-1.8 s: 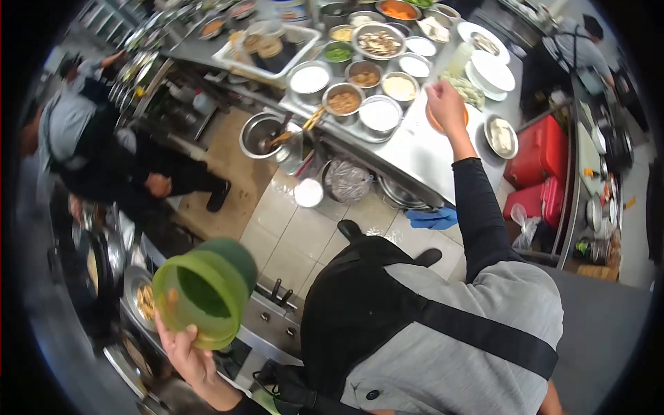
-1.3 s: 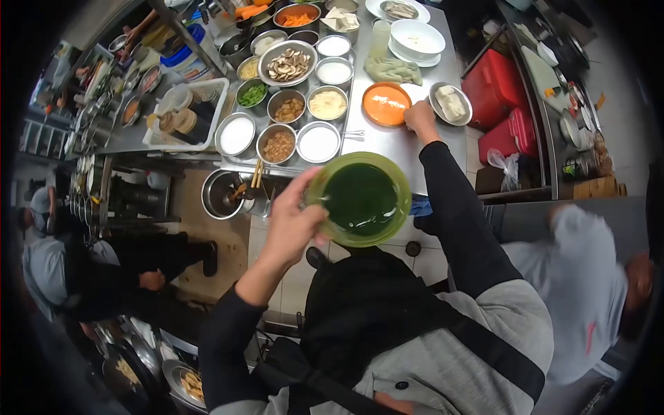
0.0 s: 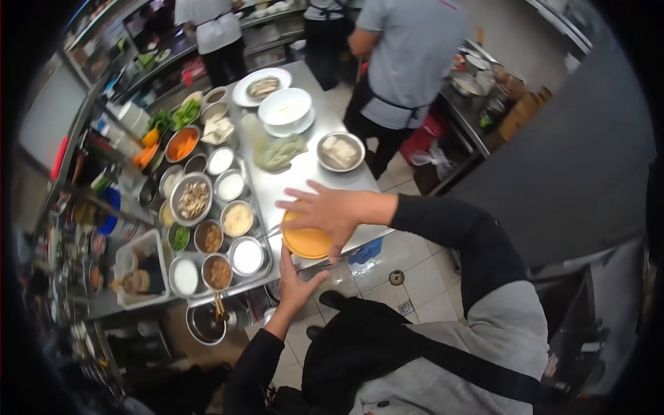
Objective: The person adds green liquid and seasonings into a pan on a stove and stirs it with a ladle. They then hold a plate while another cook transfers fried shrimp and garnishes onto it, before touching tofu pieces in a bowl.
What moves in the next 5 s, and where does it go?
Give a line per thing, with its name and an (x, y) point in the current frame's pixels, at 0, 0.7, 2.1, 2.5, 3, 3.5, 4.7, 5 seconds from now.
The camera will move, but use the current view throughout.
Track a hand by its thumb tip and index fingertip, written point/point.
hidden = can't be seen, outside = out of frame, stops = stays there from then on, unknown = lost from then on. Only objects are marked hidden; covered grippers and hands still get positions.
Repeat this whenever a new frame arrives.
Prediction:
green plastic tub: hidden hidden hidden (438, 123) (468, 98) (471, 101) hidden hidden
round orange lid: (308, 231) (302, 229) (379, 200) (456, 114) (472, 91) (476, 93) hidden hidden
small metal bowl of tofu: (340, 151) (340, 151) (340, 151) (340, 151) (340, 151) (340, 151) (362, 384) outside
left hand: (327, 273)/(286, 240) (326, 256)/(302, 238) (353, 233)/(333, 211) (390, 131)/(365, 110) (336, 193)/(326, 198) (341, 169)/(338, 176) (385, 395)/(382, 396) (404, 394)/(402, 396)
right hand: (336, 261)/(284, 227) (294, 263)/(281, 208) (390, 208)/(377, 212) (468, 134)/(457, 130) (475, 101)/(472, 101) (473, 96)/(467, 94) (352, 373)/(349, 372) outside

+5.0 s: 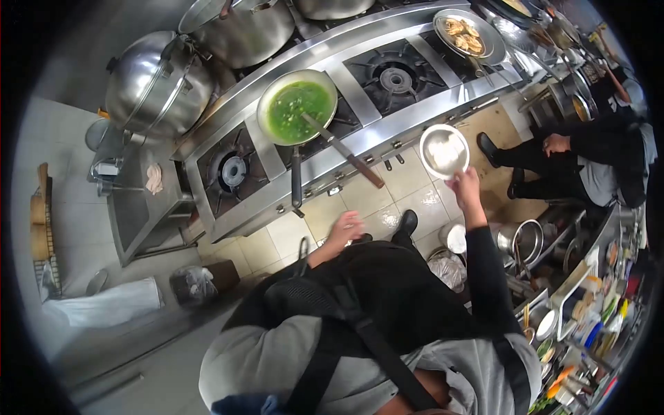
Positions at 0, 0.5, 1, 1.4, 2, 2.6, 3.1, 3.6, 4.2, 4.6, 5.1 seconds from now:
small metal bowl of tofu: (444, 151) (438, 94) stops
translucent squeeze bottle: outside outside outside outside (516, 388) (347, 188) (251, 134) (270, 114) (264, 107) (272, 102) (275, 104)
metal ladle with wooden handle: (338, 146) (338, 146) (338, 146) (338, 146) (338, 146) (338, 146) (324, 120) (335, 114) (342, 115) (334, 106) (342, 107)
left hand: (360, 225)/(357, 214) (315, 263)/(308, 259) (352, 221)/(351, 217) (412, 244)/(411, 240) (494, 395)/(533, 385) (334, 241)/(342, 197) (243, 151)/(239, 137) (256, 113)/(258, 108) (247, 110)/(249, 104) (254, 103)/(258, 96) (258, 107)/(264, 98)
right hand: (456, 171)/(457, 167) (447, 106)/(445, 112) (519, 315)/(522, 318) outside outside/(538, 403) (394, 170)/(386, 174) (352, 159)/(355, 144) (367, 166)/(370, 144) (368, 162)/(371, 144) stops

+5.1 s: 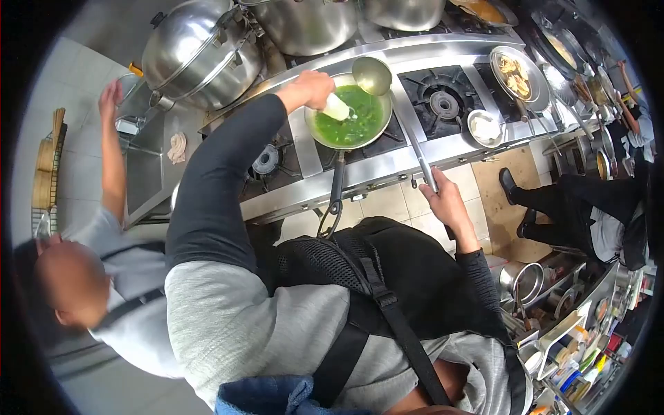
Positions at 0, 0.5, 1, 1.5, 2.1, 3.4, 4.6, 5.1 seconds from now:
translucent squeeze bottle: (332, 105) (298, 98) (335, 87) (306, 91) (301, 96) (443, 114) (435, 356) outside
metal ladle with wooden handle: (407, 129) (410, 125) (410, 125) (406, 127) (384, 128) (401, 144) stops
left hand: (318, 105)/(325, 96) (289, 94)/(293, 88) (322, 86)/(324, 81) (300, 104)/(295, 86) (299, 113)/(292, 98) (447, 139)/(461, 117) (427, 348)/(437, 363) (399, 306)/(409, 305)
right hand: (423, 186)/(429, 171) (426, 185)/(433, 170) (425, 186)/(432, 169) (426, 183)/(432, 167) (421, 175)/(419, 154) (522, 154)/(521, 149) (423, 373)/(429, 381) outside

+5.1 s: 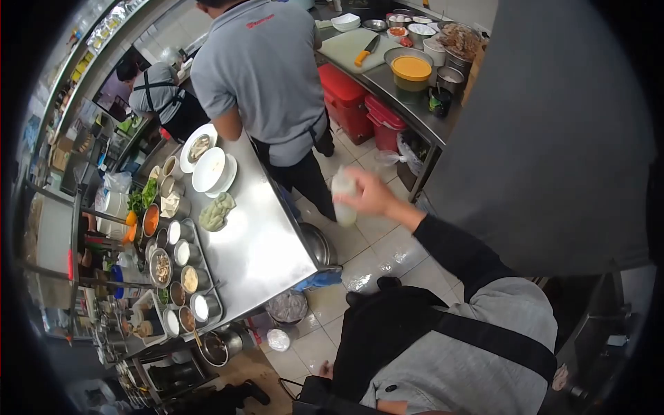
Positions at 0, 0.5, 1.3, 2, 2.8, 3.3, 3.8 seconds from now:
translucent squeeze bottle: (344, 197) (443, 28) (434, 74) (431, 67) stops
left hand: (329, 358)/(320, 354) (276, 315)/(270, 314) (331, 244)/(327, 246) (223, 274)/(223, 278) (411, 373)/(413, 369) (424, 401)/(419, 396) outside
right hand: (338, 199)/(341, 177) (431, 24)/(452, 21) (430, 53)/(444, 52) (299, 183)/(296, 183) (301, 400)/(297, 402) outside outside

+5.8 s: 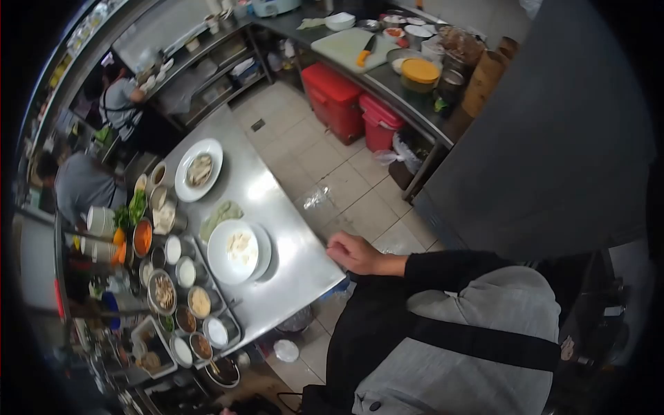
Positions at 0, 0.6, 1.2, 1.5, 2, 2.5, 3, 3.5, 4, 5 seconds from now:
white square bowl: (339, 20) (339, 20) (339, 20) (342, 19) (340, 19) (329, 23) (326, 102) (320, 350) outside outside

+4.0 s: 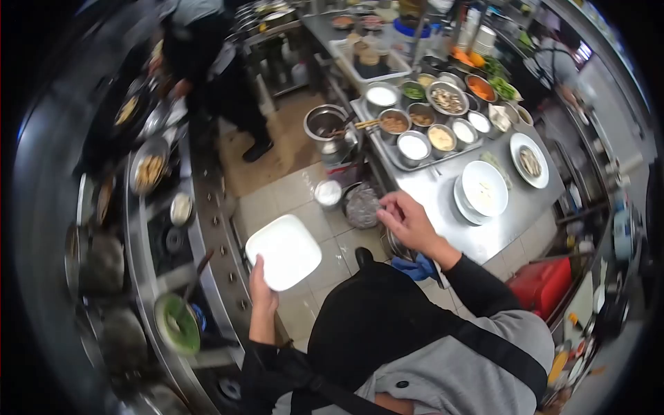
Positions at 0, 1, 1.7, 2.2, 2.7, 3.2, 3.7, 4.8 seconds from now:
white square bowl: (283, 252) (257, 169) (273, 102) (420, 196) (445, 229) (476, 221) stops
clear plastic tub of garnishes: hidden (402, 9) (389, 2) (535, 205) (511, 166) (538, 146) (521, 167) (537, 179)
round olive-yellow lid: hidden hidden outside (546, 193) (515, 157) (553, 149) (545, 168) hidden
left hand: (258, 257)/(271, 251) (238, 163)/(249, 167) (259, 90)/(268, 101) (412, 173)/(413, 175) (437, 221)/(432, 214) (506, 146)/(499, 140) (498, 134)/(516, 162) (490, 165)/(484, 171)
right hand: (382, 215)/(386, 205) outside (387, 1)/outside (534, 197)/(554, 190) (504, 162)/(524, 157) (550, 149)/(554, 135) (535, 191)/(549, 150) (551, 187)/(544, 187)

